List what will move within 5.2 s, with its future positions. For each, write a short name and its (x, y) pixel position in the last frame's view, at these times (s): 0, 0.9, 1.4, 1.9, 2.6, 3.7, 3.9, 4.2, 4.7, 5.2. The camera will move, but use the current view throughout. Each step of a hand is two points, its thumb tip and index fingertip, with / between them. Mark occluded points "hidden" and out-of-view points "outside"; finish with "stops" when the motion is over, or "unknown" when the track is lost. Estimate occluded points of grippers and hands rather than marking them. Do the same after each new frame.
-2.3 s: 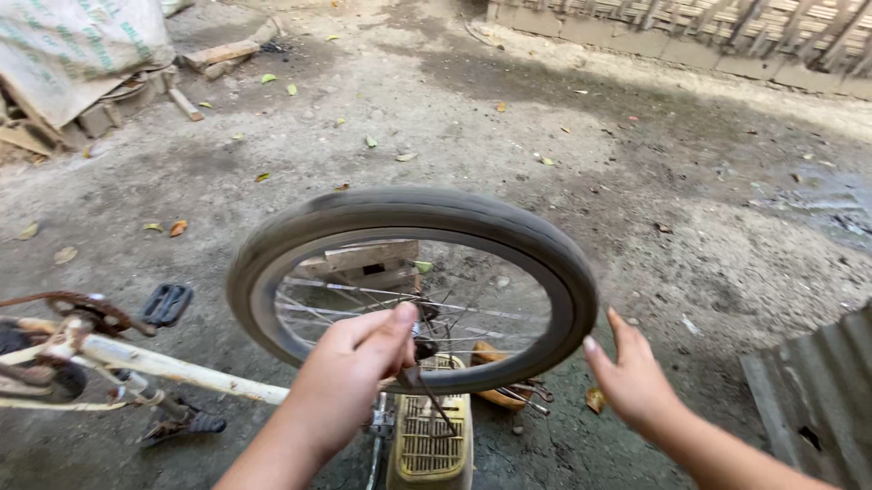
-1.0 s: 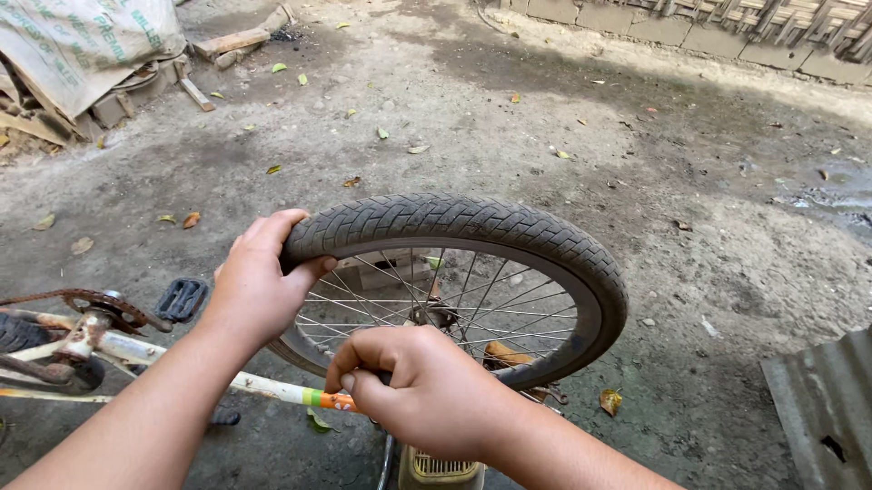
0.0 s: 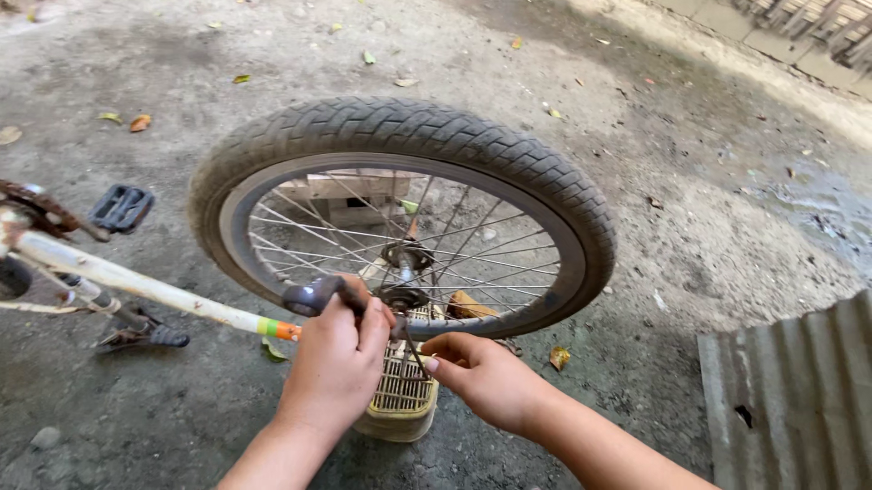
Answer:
dark metal socket wrench with bent ends: (349, 299) (315, 376) (302, 356) (309, 347) (308, 360) (306, 354) (307, 359) (311, 362) (271, 332) (448, 339)
left hand: (380, 299)/(376, 309) (290, 374)/(308, 369) (288, 342)/(303, 345) (273, 329)/(280, 325) (234, 345)/(240, 343) (264, 337)/(273, 335) (257, 346)/(263, 350) (277, 346)/(279, 342) (253, 306)/(255, 308) (365, 296)/(264, 248)
right hand: (426, 363)/(427, 354) (392, 317)/(392, 326) (398, 314)/(387, 327) (396, 318)/(390, 331) (397, 320)/(392, 332) (399, 318)/(394, 334) (401, 320)/(396, 335) (397, 324)/(394, 342) (399, 343)/(378, 359) (522, 356)/(519, 354)

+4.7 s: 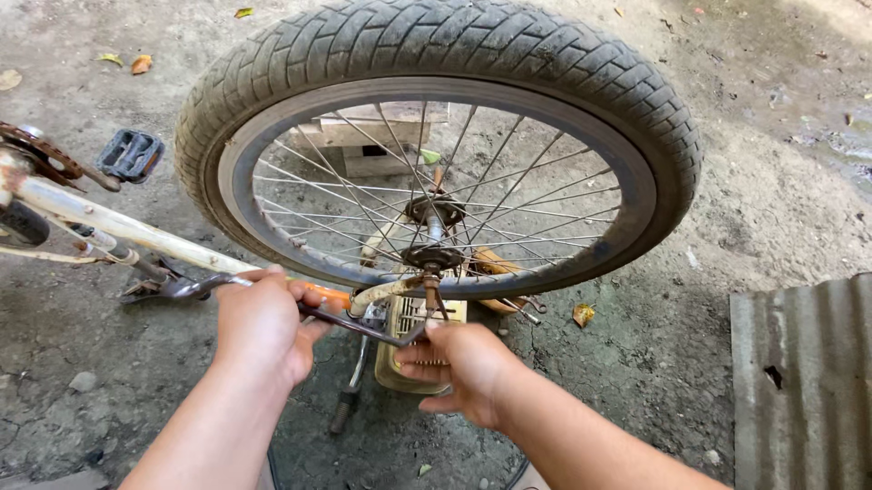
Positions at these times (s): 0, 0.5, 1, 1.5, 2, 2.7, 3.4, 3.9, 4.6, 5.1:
dark metal socket wrench with bent ends: (297, 304) (484, 318) (633, 362) (727, 279) (690, 209) (576, 67) (501, 39) outside (298, 83) (269, 134)
bicycle front wheel: (436, 191) (436, 191) (436, 191) (436, 191) (436, 191) (396, 212) (392, 256) (345, 305) stops
left hand: (278, 274)/(280, 277) (405, 273)/(290, 213) (361, 259)/(306, 203) (410, 314)/(368, 312) (422, 228)/(341, 177) (389, 180)/(329, 188) (418, 191)/(428, 243) outside/(344, 3) (346, 118)/(351, 139) (321, 175)/(323, 195)
right hand: (433, 321)/(409, 336) (564, 340)/(562, 339) (739, 289)/(718, 286) (821, 176)/(814, 186) (721, 94)/(714, 105) outside outside outside (192, 16)/(216, 28) (169, 44)/(200, 84)

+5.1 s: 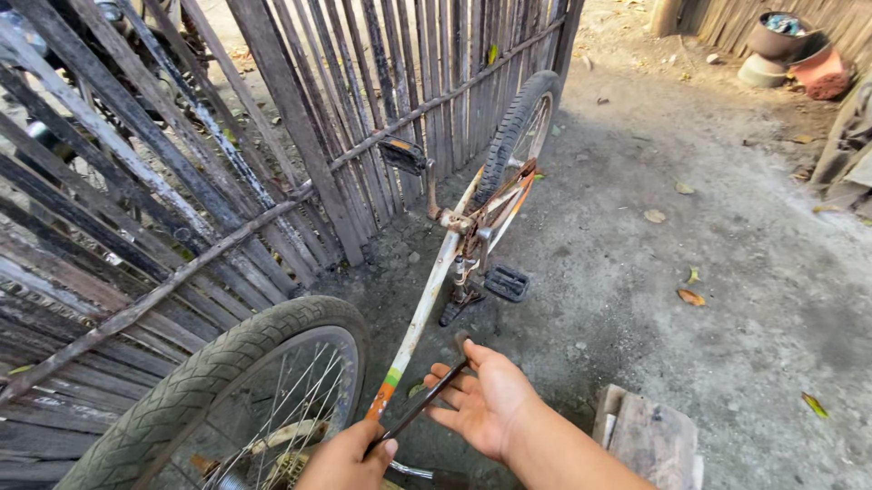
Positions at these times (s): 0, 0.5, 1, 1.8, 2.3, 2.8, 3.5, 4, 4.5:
dark metal socket wrench with bent ends: (416, 410) (440, 389) (461, 369) (407, 351) (418, 363) (416, 385) (445, 357) (498, 270) (515, 246)
left hand: (387, 451)/(379, 449) (423, 423)/(413, 421) (447, 401)/(435, 410) (395, 379)/(393, 395) (409, 381)/(412, 403) (410, 404)/(416, 428) (440, 372)/(444, 397) (509, 293)/(505, 287) (497, 323)/(490, 329)
right hand: (469, 343)/(445, 360) (488, 330)/(468, 338) (498, 308)/(481, 317) (467, 296)/(447, 305) (503, 327)/(482, 334) (494, 367)/(468, 375) (470, 328)/(446, 344) (501, 244)/(494, 249) (500, 219)/(495, 223)

